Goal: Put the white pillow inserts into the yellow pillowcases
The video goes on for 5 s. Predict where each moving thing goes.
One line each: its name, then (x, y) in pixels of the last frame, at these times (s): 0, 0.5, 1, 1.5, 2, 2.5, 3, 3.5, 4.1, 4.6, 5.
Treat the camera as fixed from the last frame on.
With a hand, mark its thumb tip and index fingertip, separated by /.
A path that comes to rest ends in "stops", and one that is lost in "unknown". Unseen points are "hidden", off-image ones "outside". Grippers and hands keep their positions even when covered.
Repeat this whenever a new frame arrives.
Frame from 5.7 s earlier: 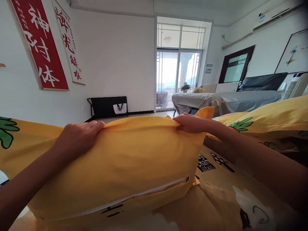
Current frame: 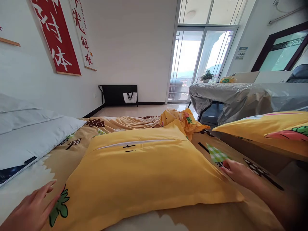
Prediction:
yellow pillow with zippered pillowcase: (142, 168) (148, 168) (139, 158) (138, 161) (140, 161) (147, 160) (148, 159) (144, 157) stops
right hand: (217, 167)/(222, 169) (177, 146)/(169, 145) (181, 143)/(179, 146) (181, 144)/(180, 149) (181, 141)/(184, 147) (182, 137)/(183, 143) (181, 134)/(182, 141) (184, 139)/(184, 143) (184, 139)/(183, 143) (184, 138)/(184, 143) (185, 139)/(183, 140)

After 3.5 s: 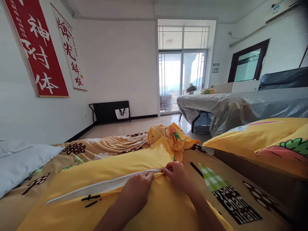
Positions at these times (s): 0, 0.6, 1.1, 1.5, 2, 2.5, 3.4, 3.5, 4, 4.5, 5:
yellow pillow with zippered pillowcase: (123, 196) (122, 196) (121, 196) (122, 198) (124, 198) (122, 199) (134, 202) (133, 202) (130, 196) (126, 194) (121, 200)
left hand: (143, 184)/(151, 186) (162, 171)/(161, 174) (163, 171)/(164, 174) (161, 169)/(161, 171) (158, 172)/(158, 173) (151, 172)/(151, 174) (138, 176)/(139, 179) (137, 177)/(138, 180) (116, 182)/(118, 187) (112, 183)/(115, 186) (92, 189)/(95, 193)
right hand: (164, 169)/(165, 175) (164, 168)/(164, 174) (164, 168)/(164, 174) (166, 169)/(165, 169) (168, 171)/(163, 174) (159, 172)/(154, 172) (147, 180)/(144, 182) (147, 179)/(145, 183) (148, 178)/(146, 185) (122, 186)/(119, 188) (126, 181)/(122, 186)

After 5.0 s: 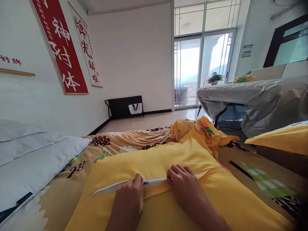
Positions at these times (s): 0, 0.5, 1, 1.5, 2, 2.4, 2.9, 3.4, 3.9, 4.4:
yellow pillow with zippered pillowcase: (156, 194) (157, 198) (149, 205) (157, 202) (165, 202) (166, 201) (166, 200) (165, 199) stops
left hand: (139, 182)/(141, 187) (123, 181)/(125, 191) (116, 187)/(118, 196) (118, 187)/(119, 196) (121, 188)/(120, 198) (123, 190)/(122, 198) (109, 191)/(110, 199) (89, 198)/(90, 205) (80, 202)/(80, 208) (76, 201)/(77, 208)
right hand: (172, 177)/(168, 182) (180, 170)/(177, 176) (158, 181)/(150, 179) (129, 188)/(126, 193) (130, 187)/(127, 192) (130, 186)/(127, 192) (128, 186)/(126, 193) stops

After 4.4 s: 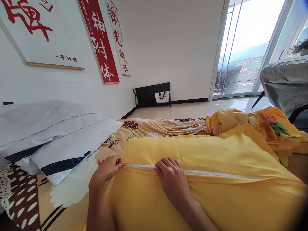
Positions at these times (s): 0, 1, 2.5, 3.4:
yellow pillow with zippered pillowcase: (197, 186) (195, 185) (192, 188) (199, 206)
left hand: (118, 164)/(119, 168) (132, 162)/(129, 166) (145, 165)/(137, 168) (154, 153)/(155, 145)
right hand: (159, 166)/(156, 171) (175, 163)/(178, 170) (245, 175)/(259, 184) (238, 162)/(232, 155)

